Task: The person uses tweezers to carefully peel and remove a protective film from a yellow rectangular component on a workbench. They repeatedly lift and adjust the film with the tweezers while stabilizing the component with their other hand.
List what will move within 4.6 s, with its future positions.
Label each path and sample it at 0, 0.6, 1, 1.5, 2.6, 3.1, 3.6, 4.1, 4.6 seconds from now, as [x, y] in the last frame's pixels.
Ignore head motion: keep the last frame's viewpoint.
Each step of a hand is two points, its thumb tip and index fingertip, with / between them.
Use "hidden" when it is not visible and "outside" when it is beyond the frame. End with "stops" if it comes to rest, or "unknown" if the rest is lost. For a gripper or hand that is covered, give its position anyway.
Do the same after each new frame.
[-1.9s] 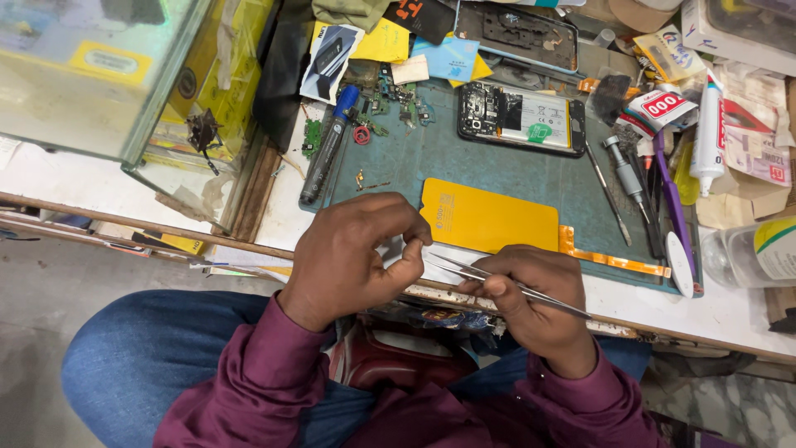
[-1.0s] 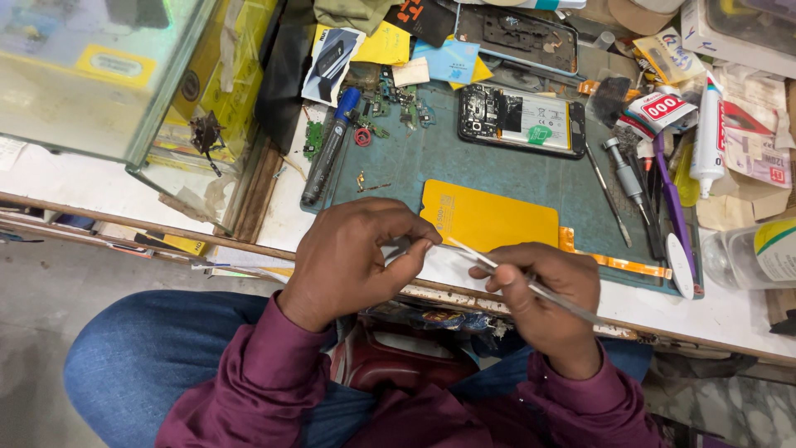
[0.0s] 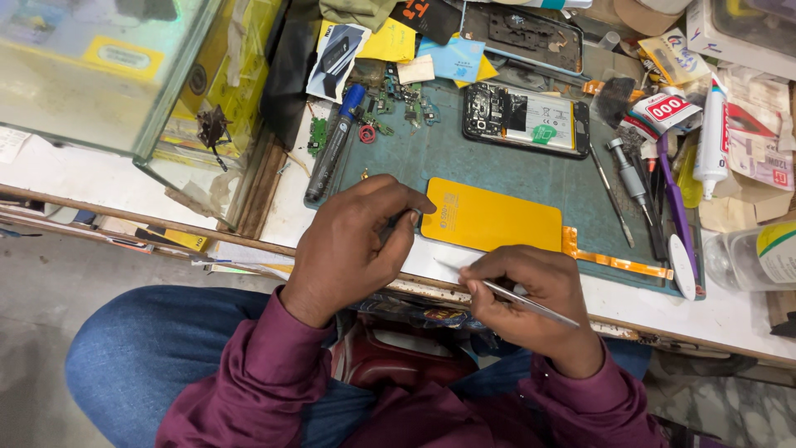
metal tweezers: [510, 295] [571, 305] [512, 313] [485, 278] hidden [522, 249] [607, 219] [628, 252] [649, 287]
left hand: [408, 219]/[423, 206] [395, 237]/[394, 215] [403, 218]/[397, 210] [409, 206]/[402, 198] [409, 206]/[402, 199] [403, 204]/[396, 199] [404, 208]/[393, 199] [400, 221]/[385, 204] [393, 225]/[380, 206]
right hand: [470, 284]/[476, 277] [510, 313]/[517, 260] [515, 339]/[507, 285] [485, 306]/[483, 265] [452, 295]/[440, 259] [539, 278]/[528, 245] [607, 243]/[583, 218] [577, 255]/[599, 246] [598, 268]/[598, 252]

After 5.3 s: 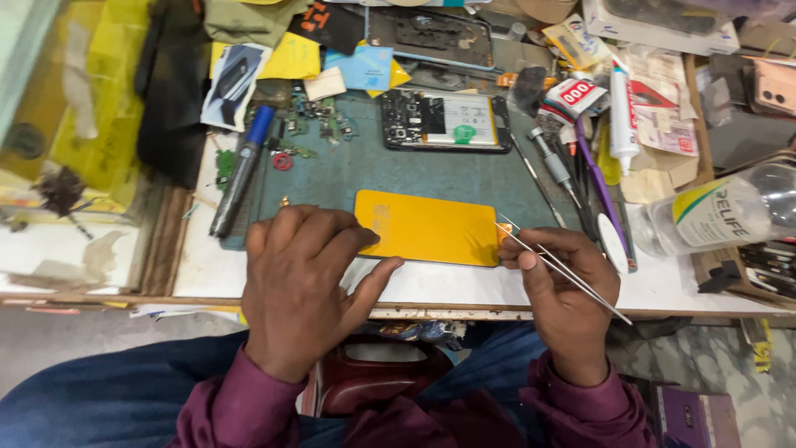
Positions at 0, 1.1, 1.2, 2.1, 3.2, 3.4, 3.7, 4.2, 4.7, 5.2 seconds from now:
metal tweezers: [563, 270] [476, 255] [477, 255] [581, 283] [480, 292] [478, 295] [497, 287] [600, 238] [589, 237] [590, 236]
left hand: [394, 262]/[367, 241] [400, 260]/[355, 186] [404, 262]/[352, 187] [401, 271]/[353, 195] [387, 256]/[362, 196] [387, 259]/[357, 184] [387, 260]/[361, 183] [384, 261]/[360, 195] stops
right hand: [524, 253]/[530, 231] [431, 264]/[442, 217] [429, 269]/[445, 216] [553, 273]/[588, 251] [446, 271]/[462, 254] [443, 272]/[459, 258] [461, 266]/[476, 252] [553, 219]/[557, 208] [541, 219]/[545, 212] [543, 220]/[546, 216]

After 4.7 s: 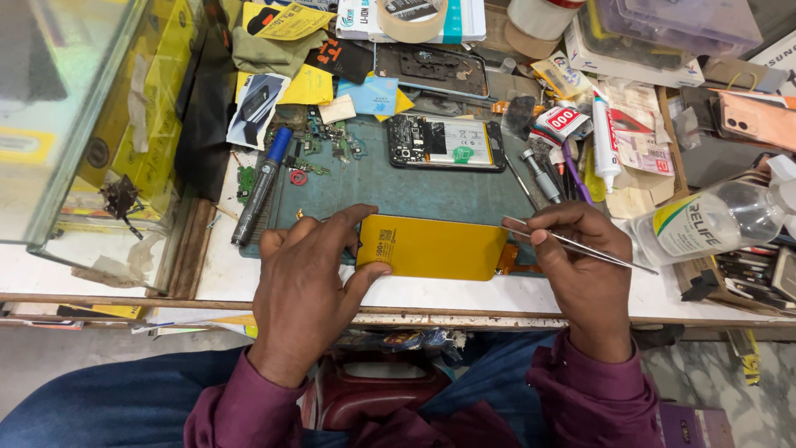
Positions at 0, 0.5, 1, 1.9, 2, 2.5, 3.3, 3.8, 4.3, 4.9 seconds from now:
metal tweezers: [580, 248] [581, 247] [582, 249] [575, 237] [575, 239] [555, 248] [546, 250] [541, 249] [535, 245] [497, 247]
right hand: [535, 231]/[539, 225] [537, 232]/[539, 228] [538, 233]/[540, 229] [532, 224]/[535, 219] [531, 225]/[534, 219] [509, 230]/[509, 224] [495, 230]/[496, 223] [492, 232]/[495, 224] [484, 227]/[485, 218] [453, 232]/[452, 219]

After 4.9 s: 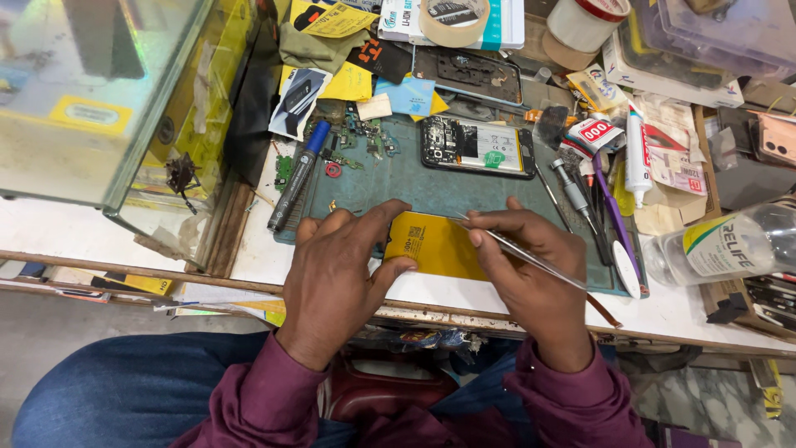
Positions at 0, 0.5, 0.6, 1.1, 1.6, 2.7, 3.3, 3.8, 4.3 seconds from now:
metal tweezers: [520, 253] [494, 247] [487, 247] [497, 245] [554, 250] [647, 264] [503, 293] [490, 297] [505, 292]
left hand: [415, 266]/[401, 204] [416, 267]/[402, 204] [416, 267]/[402, 204] [416, 267]/[404, 206] [417, 267]/[405, 206] [413, 264]/[397, 203] [415, 263]/[381, 167] [415, 259]/[385, 179] [394, 248]/[392, 187]
right hand: [477, 235]/[476, 222] [449, 231]/[448, 216] [442, 232]/[444, 217] [453, 228]/[454, 217] [506, 235]/[509, 225] [593, 231]/[599, 223] [463, 273]/[466, 258] [451, 281]/[458, 264] [465, 272]/[471, 255]

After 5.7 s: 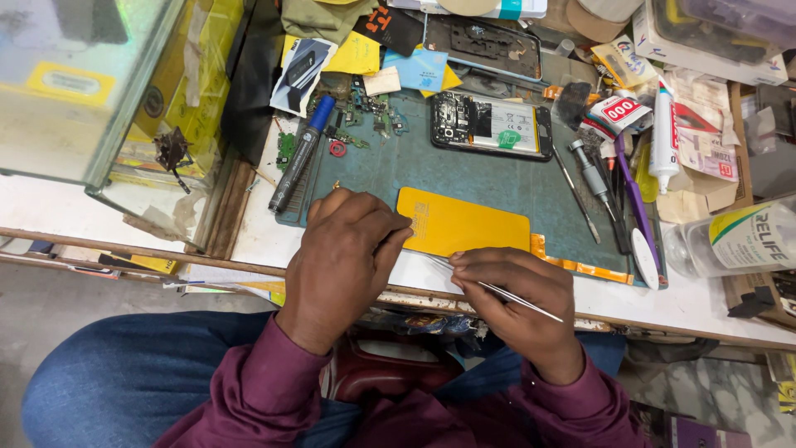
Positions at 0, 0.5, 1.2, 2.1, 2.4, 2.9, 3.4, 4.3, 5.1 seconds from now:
metal tweezers: [495, 289] [495, 288] [493, 290] [489, 289] [472, 288] [470, 283] [523, 294] [599, 292] [540, 284]
left hand: [407, 234]/[402, 227] [405, 236]/[402, 228] [404, 236]/[399, 229] [405, 237]/[402, 229] [405, 237]/[402, 228] [397, 235]/[403, 227] stops
right hand: [458, 278]/[462, 269] [455, 275]/[455, 265] [453, 274]/[457, 264] [445, 275]/[452, 266] [430, 277]/[436, 265] [428, 271]/[436, 261] [470, 277]/[481, 271] [540, 280]/[552, 280] [494, 263]/[502, 256]

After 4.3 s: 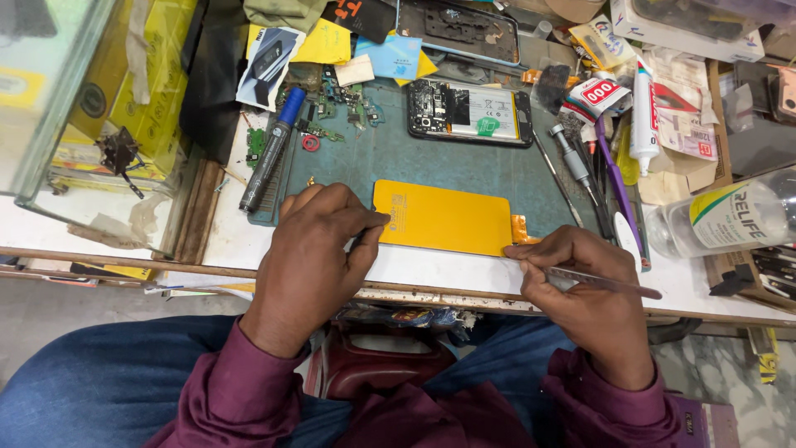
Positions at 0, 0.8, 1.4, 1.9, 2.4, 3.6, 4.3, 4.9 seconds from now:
metal tweezers: [585, 277] [525, 273] [520, 289] [492, 266] [487, 265] [480, 268] [477, 272] [470, 277]
right hand: [527, 269]/[538, 268] [479, 254]/[487, 246] [469, 266]/[484, 263] [439, 259]/[445, 250] [441, 257]/[446, 249] [428, 256]/[435, 249] [425, 255]/[435, 252] [412, 258]/[426, 254]

